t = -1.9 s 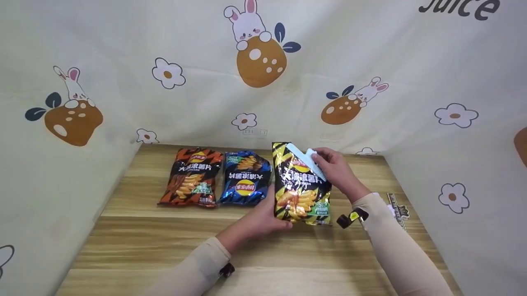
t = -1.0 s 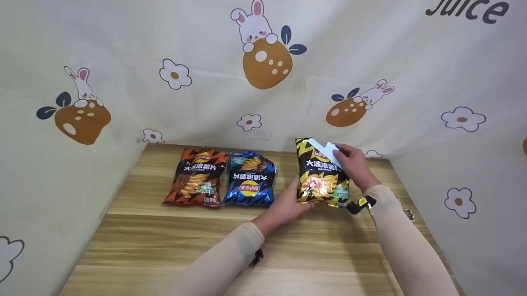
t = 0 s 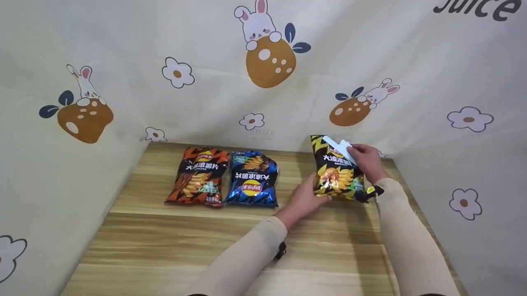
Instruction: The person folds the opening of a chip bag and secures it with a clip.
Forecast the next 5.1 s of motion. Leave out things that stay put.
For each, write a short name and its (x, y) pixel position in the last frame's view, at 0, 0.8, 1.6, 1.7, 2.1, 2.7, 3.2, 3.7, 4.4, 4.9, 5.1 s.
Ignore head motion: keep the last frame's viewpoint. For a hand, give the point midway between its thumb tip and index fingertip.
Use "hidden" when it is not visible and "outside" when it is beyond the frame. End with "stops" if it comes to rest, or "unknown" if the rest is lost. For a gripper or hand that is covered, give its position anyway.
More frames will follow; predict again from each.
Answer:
yellow and black chip bag: (338, 169) (336, 178) (333, 183) stops
light blue bag clip: (340, 148) (335, 158) (331, 166) stops
left hand: (324, 187) (321, 197) (318, 206) (318, 206) (310, 197) (275, 173) (238, 161) (234, 162) stops
right hand: (345, 149) (340, 158) (336, 170) (336, 170) (340, 164) (311, 165) (296, 173) (284, 175) (274, 176) (267, 174) (265, 172)

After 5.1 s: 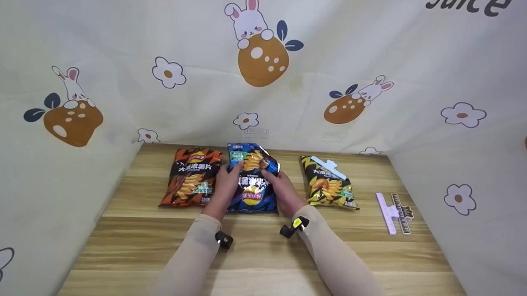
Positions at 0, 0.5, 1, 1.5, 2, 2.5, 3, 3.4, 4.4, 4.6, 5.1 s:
blue chip bag: (253, 178) (258, 177) (264, 174) (273, 173) (283, 176) (287, 178) (287, 183) (284, 193) (283, 203) stops
left hand: (231, 165) (247, 165) (253, 163) (263, 163) (272, 166) (276, 169) (276, 174) (276, 187) (276, 198) stops
right hand: (260, 171) (262, 169) (267, 170) (277, 171) (287, 174) (290, 174) (290, 181) (288, 191) (287, 202) (290, 202) (303, 200)

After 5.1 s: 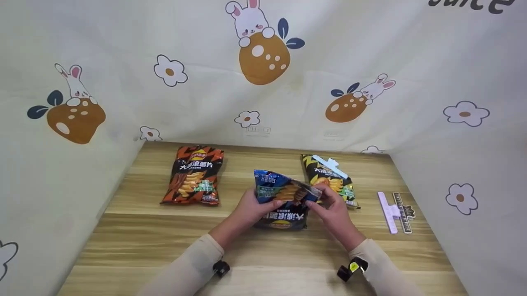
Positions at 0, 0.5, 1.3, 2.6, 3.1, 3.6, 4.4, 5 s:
left hand: (277, 196) (277, 197) (273, 189) (289, 178) (290, 180) (289, 179) (287, 182) (286, 183)

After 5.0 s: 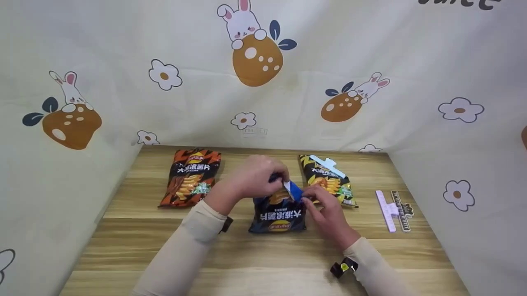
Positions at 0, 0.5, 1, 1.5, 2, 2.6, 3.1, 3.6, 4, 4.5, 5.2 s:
purple bag clip: (387, 210) (387, 210) (387, 210) (387, 210) (387, 210) (387, 210) (387, 210) (383, 211) (380, 210) (377, 196) (355, 187)
right hand: (298, 201) (297, 197) (296, 201) (297, 202) (298, 201) (365, 186) (387, 207) (386, 213) (383, 207) (378, 194) (359, 187)

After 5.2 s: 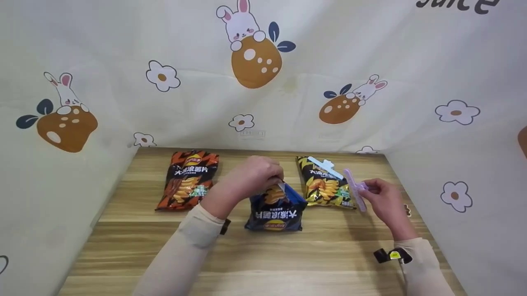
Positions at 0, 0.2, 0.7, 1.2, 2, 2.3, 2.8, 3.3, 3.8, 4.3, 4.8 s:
purple bag clip: (356, 189) (352, 190) (336, 193) (317, 196) (302, 199) (300, 199) (299, 198) stops
left hand: (277, 183) (277, 183) (277, 182) (278, 183) (278, 182) (279, 182) (278, 182) (278, 182) (268, 176) (261, 172) (263, 180)
right hand: (357, 189) (353, 190) (339, 193) (320, 199) (306, 200) (304, 201) (301, 201) stops

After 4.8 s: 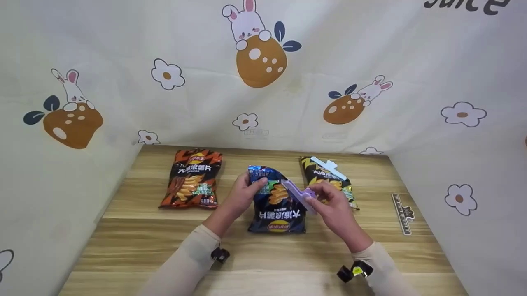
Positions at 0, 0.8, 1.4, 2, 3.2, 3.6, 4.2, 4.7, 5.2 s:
blue chip bag: (278, 201) (277, 202) (278, 202) (279, 203) (280, 202) (279, 201) (281, 192) (279, 186) (279, 181)
purple bag clip: (300, 196) (297, 194) (293, 191) (293, 190) (292, 186) (293, 184) (295, 173) (295, 167) (293, 161)
left hand: (266, 179) (266, 179) (267, 180) (267, 180) (268, 221) (268, 219) (266, 213) (263, 206) (261, 202)
right hand: (302, 197) (298, 195) (293, 191) (293, 188) (293, 183) (295, 181) (296, 170) (296, 163) (294, 157)

